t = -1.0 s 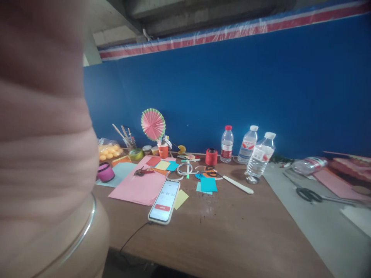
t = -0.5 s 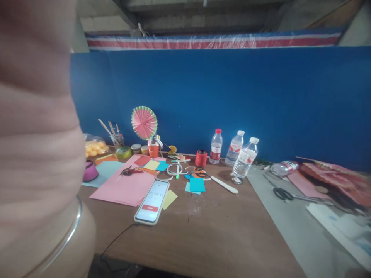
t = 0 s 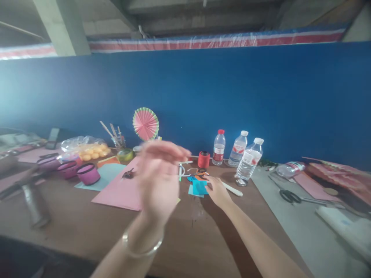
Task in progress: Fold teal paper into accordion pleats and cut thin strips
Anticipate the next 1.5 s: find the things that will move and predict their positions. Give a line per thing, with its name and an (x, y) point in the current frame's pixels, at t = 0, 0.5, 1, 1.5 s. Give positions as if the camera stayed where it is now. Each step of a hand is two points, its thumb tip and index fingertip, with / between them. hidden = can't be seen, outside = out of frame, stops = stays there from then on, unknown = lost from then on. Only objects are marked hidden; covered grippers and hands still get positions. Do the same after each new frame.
teal paper square: (200, 187) (207, 191) stops
left hand: (184, 162)/(187, 158) (201, 186)/(202, 176) (203, 186)/(204, 175) (152, 220)/(135, 201)
right hand: (208, 186)/(204, 178) (213, 189)/(208, 185) stops

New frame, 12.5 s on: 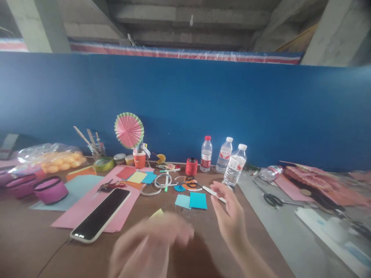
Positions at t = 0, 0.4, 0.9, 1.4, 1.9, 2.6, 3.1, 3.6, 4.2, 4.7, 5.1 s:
teal paper square: (198, 201) (198, 200) (197, 200) (195, 195) stops
right hand: (216, 202)/(215, 189) (202, 201)/(198, 192) (202, 193)/(200, 191) stops

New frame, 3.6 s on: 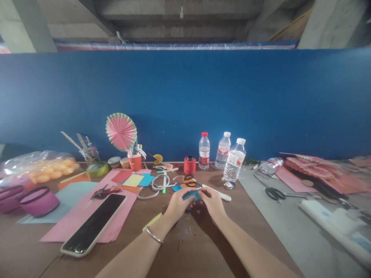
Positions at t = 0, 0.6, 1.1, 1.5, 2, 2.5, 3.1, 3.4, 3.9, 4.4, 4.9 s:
left hand: (195, 197)/(196, 191) (195, 197)/(197, 191) (195, 197)/(196, 190) (195, 197)/(196, 190) (189, 189)/(187, 187) stops

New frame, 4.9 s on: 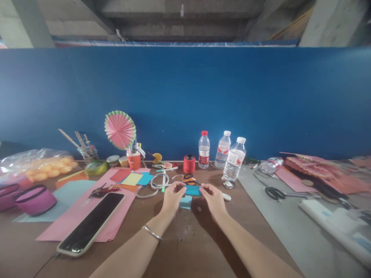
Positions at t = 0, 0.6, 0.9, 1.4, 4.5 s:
teal paper square: (192, 190) (195, 193) (195, 193) (195, 193) (193, 207)
left hand: (186, 188)/(185, 186) (188, 193)/(195, 188) (188, 192)/(195, 188) (187, 193)/(195, 189) (186, 209)/(189, 213)
right hand: (201, 189)/(201, 190) (203, 188)/(202, 188) (200, 189)/(199, 189) (201, 189)/(200, 189) (199, 206)/(199, 204)

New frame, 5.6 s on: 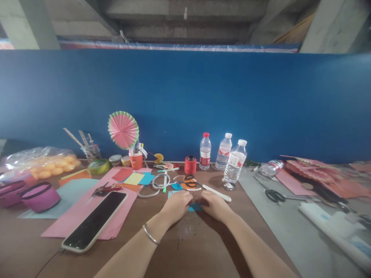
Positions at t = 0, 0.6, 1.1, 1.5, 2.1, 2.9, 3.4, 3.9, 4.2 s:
teal paper square: (195, 207) (196, 209) (194, 209) (197, 196) (195, 199) (195, 196) (199, 194) (195, 194) (195, 195)
left hand: (189, 204)/(190, 205) (191, 211)/(196, 210) (192, 210)/(195, 208) (195, 203)/(196, 199) (195, 195)/(195, 193) (192, 196)/(193, 196) (193, 197)/(195, 193) (194, 197)/(195, 194) (194, 194)/(193, 190)
right hand: (205, 206)/(202, 204) (202, 210)/(201, 209) (203, 210)/(200, 208) (200, 198)/(199, 189) (197, 194)/(196, 197) (200, 194)/(197, 194) (198, 196)/(197, 193) (198, 196)/(199, 196) (199, 195)/(197, 193)

